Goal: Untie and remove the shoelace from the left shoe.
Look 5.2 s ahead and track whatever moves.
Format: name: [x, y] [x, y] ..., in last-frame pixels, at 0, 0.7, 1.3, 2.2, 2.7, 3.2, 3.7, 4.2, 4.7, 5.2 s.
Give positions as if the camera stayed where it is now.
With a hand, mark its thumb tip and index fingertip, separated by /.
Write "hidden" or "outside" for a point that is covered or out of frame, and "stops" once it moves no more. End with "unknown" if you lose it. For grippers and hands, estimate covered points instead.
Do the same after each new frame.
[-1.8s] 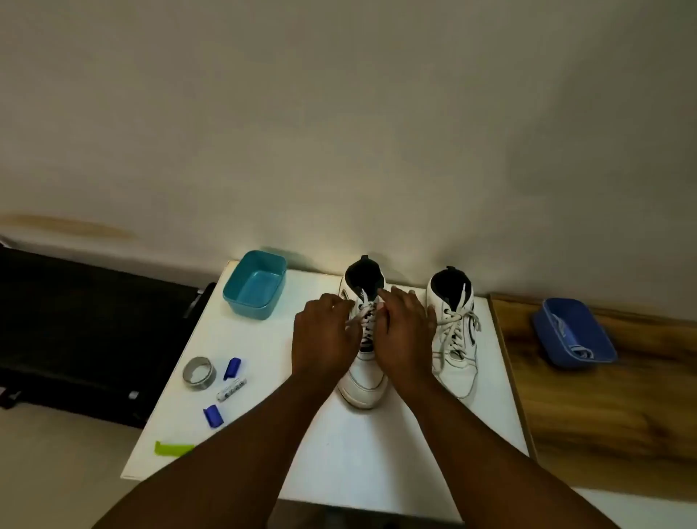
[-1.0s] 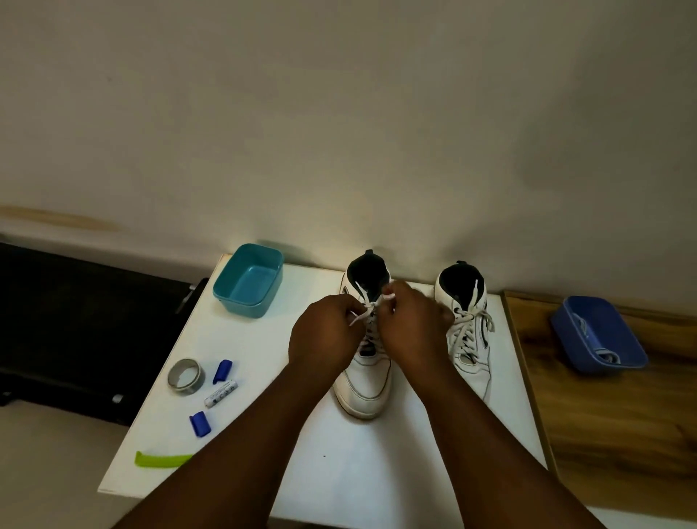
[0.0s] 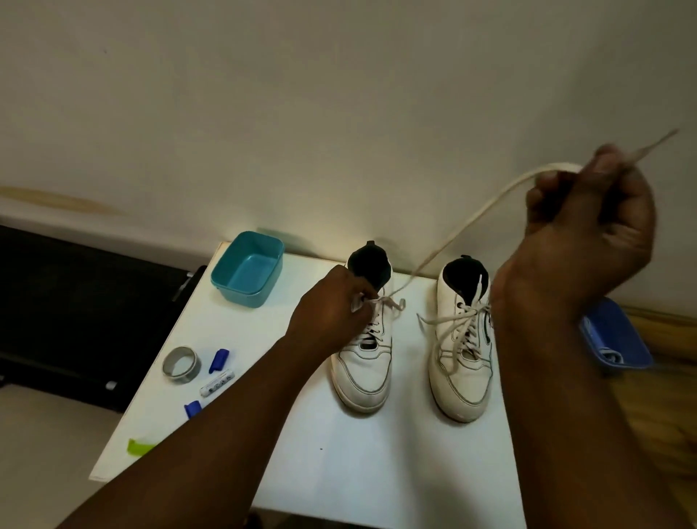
white shoelace: [397, 290] [364, 310] [369, 313] [369, 313] [368, 304] [374, 304] [366, 315] [370, 318] [364, 321] [365, 325]
left hand: [373, 302]/[373, 291] [339, 223]/[346, 246] [364, 296]/[376, 282] [374, 295]/[366, 292] [364, 243]/[377, 263] [294, 247]/[299, 266] [290, 255]/[289, 272] [361, 299]/[370, 288] [349, 301]/[361, 293] [337, 297]/[357, 296]
right hand: [593, 164]/[584, 157] [378, 309]/[372, 283] [381, 299]/[376, 294] [382, 293]/[379, 296] [374, 287]/[374, 296] [509, 270]/[497, 281] [509, 261]/[500, 260] [391, 307]/[371, 281] [387, 311]/[377, 293] [399, 310]/[389, 301]

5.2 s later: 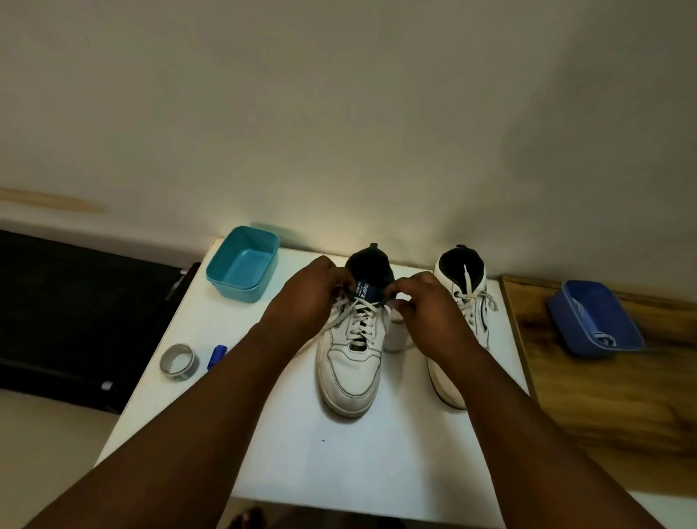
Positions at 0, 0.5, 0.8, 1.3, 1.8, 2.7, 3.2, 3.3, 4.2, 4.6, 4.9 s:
white shoelace: [362, 316] [358, 315] [370, 307] [370, 303] [369, 302] [389, 316] [364, 324] [361, 324] [364, 320] [356, 320] [349, 311]
left hand: [333, 289]/[353, 288] [339, 290]/[355, 284] [331, 291]/[356, 283] [335, 288]/[356, 282] [329, 292]/[357, 281] [361, 294]/[359, 286] [364, 296]/[360, 293] [357, 287]/[352, 292] [350, 299]/[359, 270] [361, 279]/[361, 259] [291, 250]/[295, 243]
right hand: [395, 301]/[386, 292] [364, 299]/[360, 296] [417, 286]/[412, 291] [418, 276]/[413, 273] [395, 279]/[389, 275] [486, 274]/[470, 278] [383, 303]/[369, 287] [386, 306]/[375, 295] [387, 313]/[373, 290] [366, 314]/[368, 283] [365, 311]/[375, 291]

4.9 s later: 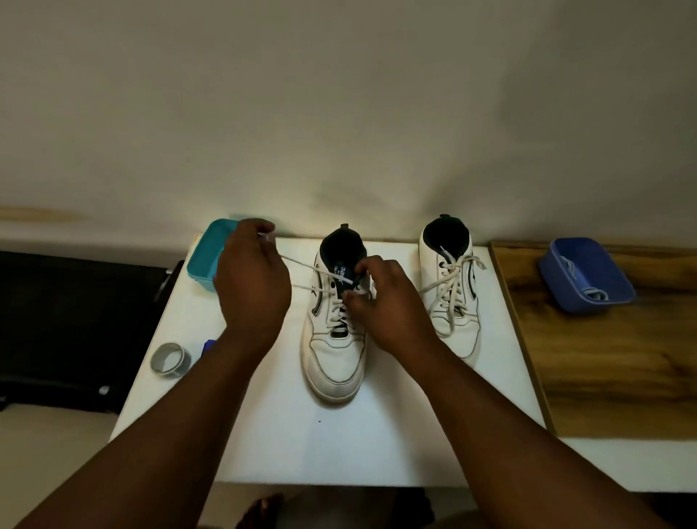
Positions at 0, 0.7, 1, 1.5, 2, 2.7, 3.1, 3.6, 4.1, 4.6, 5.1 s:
white high-top sneaker: [338, 319] [336, 321] [336, 319] [336, 321] [335, 319] [337, 319] [336, 320] [350, 315] [357, 311] [351, 316] [352, 316]
white shoelace: [332, 292] [335, 304] [333, 295] [339, 311] [329, 309] [330, 312] [326, 312] [338, 304] [354, 297] [360, 298] [352, 302]
left hand: [266, 238]/[269, 230] [337, 273]/[337, 266] [296, 237]/[302, 241] [339, 274]/[340, 271] [299, 281]/[287, 302] [314, 281]/[329, 274] [319, 279]/[333, 273] [327, 281]/[341, 273] [331, 280]/[345, 271] [339, 278]/[342, 276] [331, 280]/[344, 273]
right hand: [349, 292]/[358, 270] [342, 297]/[350, 272] [344, 294]/[353, 274] [344, 296]/[352, 270] [349, 289]/[352, 263] [371, 291]/[361, 286] [337, 297]/[334, 283] [371, 295]/[372, 286] [387, 278]/[388, 276] [411, 281]/[404, 268] [384, 274]/[379, 272]

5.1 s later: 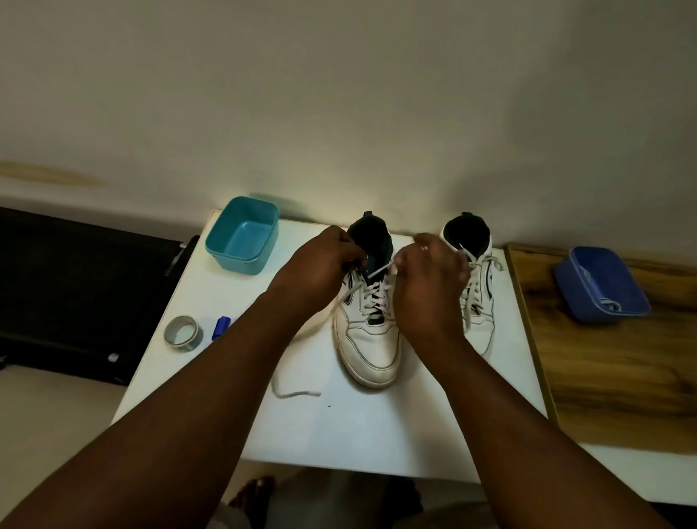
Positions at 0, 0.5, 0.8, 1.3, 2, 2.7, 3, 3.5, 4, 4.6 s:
white high-top sneaker: [369, 305] [370, 306] [369, 306] [366, 306] [367, 305] [364, 306] [365, 306] [361, 305] [349, 299] [368, 309]
left hand: [351, 268]/[365, 262] [351, 268]/[365, 261] [357, 267]/[365, 263] [350, 267]/[365, 262] [349, 266]/[365, 260] [373, 279]/[369, 268] [372, 278]/[368, 275] [364, 257]/[364, 260] [367, 270]/[363, 266] [375, 273]/[377, 269]
right hand: [406, 266]/[401, 264] [386, 279]/[379, 273] [438, 261]/[436, 245] [394, 267]/[390, 259] [382, 278]/[375, 272] [399, 269]/[392, 261] [401, 283]/[384, 272] [398, 274]/[383, 267] [389, 281]/[376, 271] [399, 279]/[384, 272]

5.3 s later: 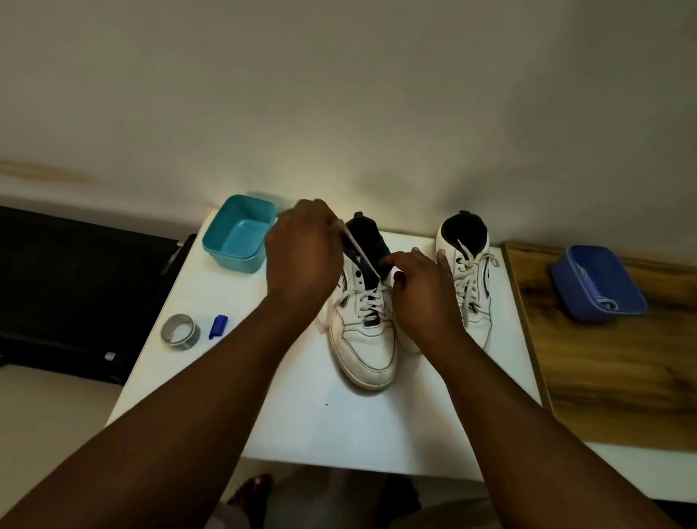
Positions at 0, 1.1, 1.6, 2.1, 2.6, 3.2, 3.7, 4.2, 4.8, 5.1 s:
white shoelace: [366, 291] [365, 298] [368, 300] [366, 300] [367, 298] [362, 297] [353, 290] [349, 289] [329, 286] [331, 292]
left hand: [331, 217]/[327, 223] [361, 269]/[355, 271] [367, 283]/[366, 288] [367, 275]/[364, 269] [368, 276]/[364, 273] [358, 258]/[358, 256] [322, 250]/[326, 228] [312, 232]/[304, 230] [263, 205]/[267, 212] [284, 264]/[285, 273]
right hand: [406, 283]/[380, 268] [400, 282]/[387, 275] [395, 283]/[383, 274] [394, 281]/[383, 274] [394, 281]/[381, 273] [391, 277]/[380, 270] [374, 288]/[378, 269] [385, 293]/[377, 270] [385, 286]/[382, 269] [360, 285]/[362, 278]

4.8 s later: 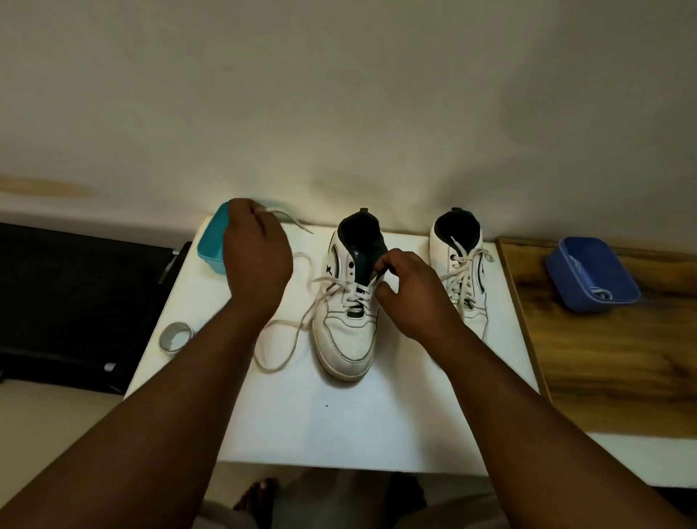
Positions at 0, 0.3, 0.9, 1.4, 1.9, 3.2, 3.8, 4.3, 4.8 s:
white shoelace: [325, 288] [327, 293] [350, 288] [345, 293] [342, 294] [358, 291] [364, 288] [354, 289] [368, 295]
left hand: [255, 211]/[260, 217] [278, 268]/[280, 277] [337, 265]/[349, 259] [342, 266]/[350, 260] [344, 267]/[356, 256] [338, 267]/[349, 259] [340, 266]/[351, 259] [341, 266]/[352, 259] [348, 268]/[356, 255]
right hand: [380, 286]/[377, 269] [356, 286]/[358, 278] [381, 273]/[378, 273] [369, 281]/[366, 281] [371, 281]/[365, 264] [393, 270]/[389, 271] [412, 262]/[406, 261] [371, 283]/[366, 277] [405, 287]/[416, 289]

